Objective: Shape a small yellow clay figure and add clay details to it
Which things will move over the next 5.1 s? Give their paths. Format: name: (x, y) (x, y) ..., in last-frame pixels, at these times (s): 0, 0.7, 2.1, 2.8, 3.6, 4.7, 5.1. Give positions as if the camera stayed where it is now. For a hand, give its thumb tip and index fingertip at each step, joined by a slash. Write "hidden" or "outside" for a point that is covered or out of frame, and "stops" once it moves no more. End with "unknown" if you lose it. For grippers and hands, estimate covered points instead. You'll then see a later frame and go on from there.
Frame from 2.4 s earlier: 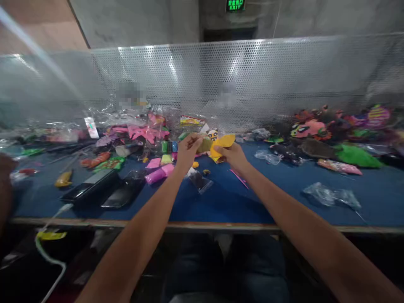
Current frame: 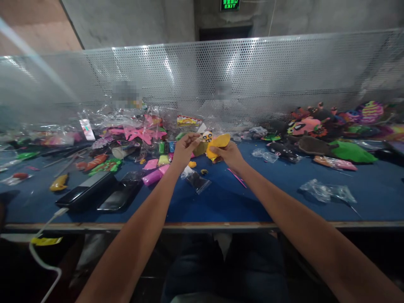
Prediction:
yellow winged clay figure: (212, 149) (212, 148) (208, 148) (207, 145) (199, 144) (206, 145) (206, 146)
left hand: (201, 140)/(200, 137) (203, 142)/(201, 146) (206, 143)/(202, 143) (206, 142)/(201, 145) (197, 139)/(203, 143) (205, 142)/(201, 145) (207, 145)/(201, 149)
right hand: (208, 148)/(209, 147) (210, 150)/(211, 147) (206, 156)/(206, 149) (204, 155)/(211, 145) (211, 148)/(209, 146) (204, 157)/(205, 152) (205, 156)/(205, 151)

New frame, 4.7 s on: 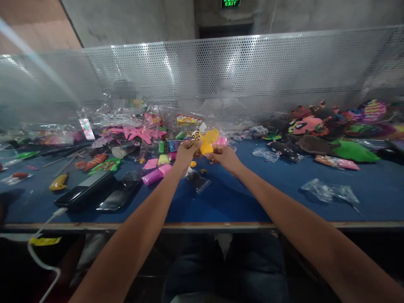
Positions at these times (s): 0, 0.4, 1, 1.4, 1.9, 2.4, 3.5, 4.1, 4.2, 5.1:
yellow winged clay figure: (206, 145) (206, 146) (207, 146) (211, 147) (209, 160) (210, 160) (210, 159) (209, 148) stops
left hand: (205, 142)/(201, 144) (207, 145)/(201, 148) (207, 145)/(202, 145) (206, 146)/(202, 142) (202, 163)/(200, 159) (201, 161)/(202, 158) (199, 152)/(198, 147) (209, 148)/(205, 144) (209, 148)/(206, 145) (205, 145)/(201, 142)
right hand: (204, 157)/(205, 152) (205, 156)/(205, 151) (204, 155)/(207, 156) (209, 149)/(209, 148) (212, 160)/(211, 156) (213, 162)/(211, 157) (213, 157)/(212, 153) (212, 145)/(216, 141) (212, 144)/(215, 143) (214, 144)/(213, 143)

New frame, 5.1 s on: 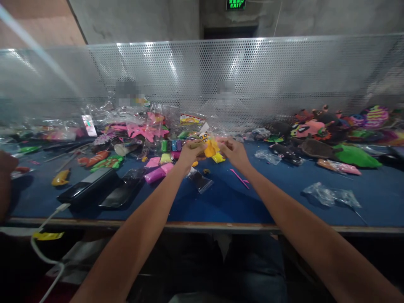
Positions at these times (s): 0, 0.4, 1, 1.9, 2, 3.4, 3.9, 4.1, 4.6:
left hand: (208, 145)/(205, 142) (213, 150)/(208, 146) (214, 153)/(208, 144) (210, 153)/(204, 141) (210, 153)/(205, 142) (210, 147)/(207, 142) (217, 153)/(213, 143) (218, 156)/(212, 141) (214, 155)/(209, 147)
right hand: (217, 144)/(216, 144) (216, 150)/(214, 147) (215, 152)/(213, 147) (213, 154)/(212, 150) (214, 154)/(212, 151) (211, 152)/(210, 152) (215, 149)/(215, 146) (216, 148)/(215, 148) (215, 154)/(211, 149)

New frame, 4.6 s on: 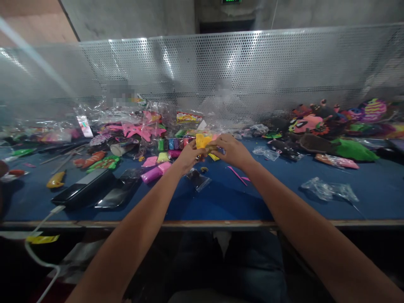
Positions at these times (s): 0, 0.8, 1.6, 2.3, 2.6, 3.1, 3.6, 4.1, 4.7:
yellow winged clay figure: (203, 143) (210, 149) (208, 158) (207, 153) (206, 150) (207, 151) (203, 148) (205, 140) (203, 138)
left hand: (211, 152)/(205, 144) (209, 154)/(204, 141) (208, 161)/(208, 149) (207, 156)/(205, 149) (207, 151)/(204, 145) (208, 150)/(205, 143) (207, 144)/(201, 141) (209, 145)/(206, 141) (205, 142)/(203, 137)
right hand: (211, 151)/(207, 146) (209, 151)/(210, 147) (212, 159)/(211, 156) (212, 156)/(210, 150) (211, 155)/(210, 148) (214, 152)/(210, 146) (213, 149)/(209, 142) (210, 152)/(208, 147) (208, 152)/(207, 149)

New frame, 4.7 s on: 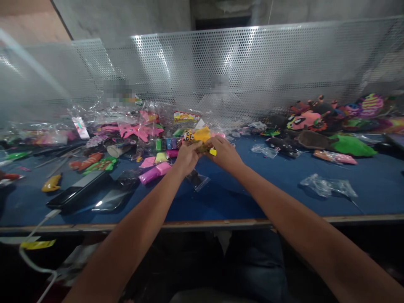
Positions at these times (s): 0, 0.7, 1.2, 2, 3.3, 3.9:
yellow winged clay figure: (201, 137) (198, 137) (187, 134) (211, 147) stops
left hand: (203, 141)/(201, 136) (203, 139)/(198, 136) (189, 136)/(185, 136) (209, 154)/(206, 142) (206, 148)/(205, 147) (206, 146)/(207, 147)
right hand: (207, 151)/(206, 148) (206, 153)/(205, 148) (212, 144)/(215, 144) (209, 147)/(211, 143) (207, 153)/(209, 152) (207, 153)/(210, 152)

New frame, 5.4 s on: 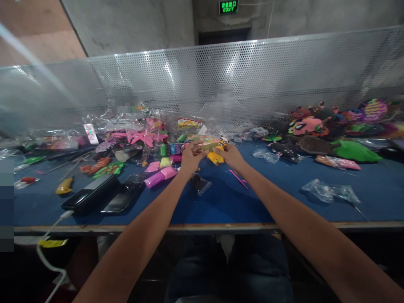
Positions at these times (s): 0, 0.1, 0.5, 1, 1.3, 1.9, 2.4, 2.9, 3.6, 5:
yellow winged clay figure: (217, 151) (216, 152) (207, 145) (206, 147) (208, 150) (208, 149) (209, 149) (205, 148) (206, 149) (214, 151)

